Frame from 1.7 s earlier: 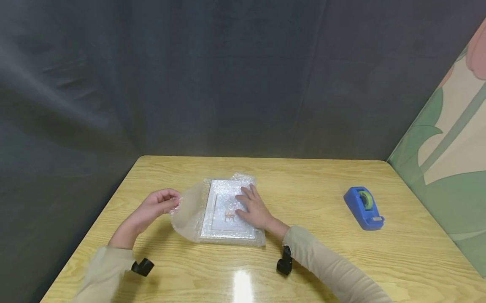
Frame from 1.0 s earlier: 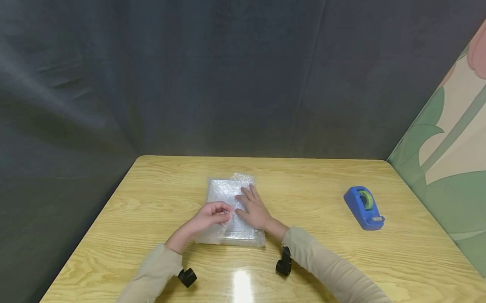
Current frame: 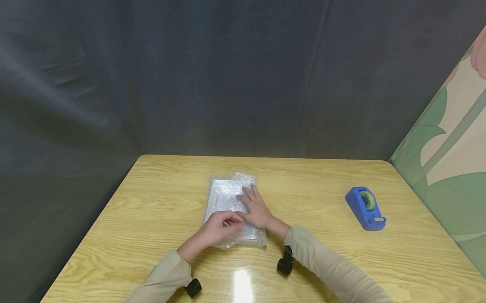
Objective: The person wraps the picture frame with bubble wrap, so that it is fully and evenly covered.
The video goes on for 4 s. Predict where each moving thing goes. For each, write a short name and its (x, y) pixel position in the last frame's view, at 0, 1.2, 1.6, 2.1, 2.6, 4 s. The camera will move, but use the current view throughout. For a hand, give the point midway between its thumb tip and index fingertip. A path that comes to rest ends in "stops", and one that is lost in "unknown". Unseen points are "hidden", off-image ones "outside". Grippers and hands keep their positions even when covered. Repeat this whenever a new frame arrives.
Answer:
left hand: (247, 224) (228, 210) (235, 208) (241, 206) (241, 206) unknown
right hand: (241, 204) (240, 207) (240, 207) (242, 203) (267, 193) (383, 218)

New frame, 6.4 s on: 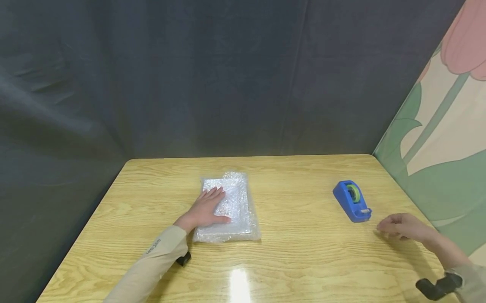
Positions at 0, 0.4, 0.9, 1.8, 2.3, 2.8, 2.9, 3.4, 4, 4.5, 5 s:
strip of clear tape: (371, 221) (365, 215) (366, 219) (365, 215) (364, 215) (330, 200) (319, 198) (254, 193) (226, 198) stops
right hand: (383, 226) (374, 219) (372, 219) (372, 218) (371, 215) (336, 200) (324, 197) (261, 193) (233, 197) stops

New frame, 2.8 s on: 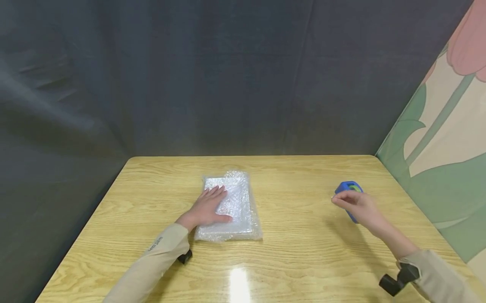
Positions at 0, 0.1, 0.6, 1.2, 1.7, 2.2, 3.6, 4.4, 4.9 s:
strip of clear tape: (332, 201) (321, 198) (256, 193) (227, 197) (223, 200) (226, 199) (227, 201) (229, 201) hidden
right hand: (338, 201) (326, 198) (263, 193) (234, 196) (228, 198) (231, 199) (232, 201) (234, 206) (243, 199)

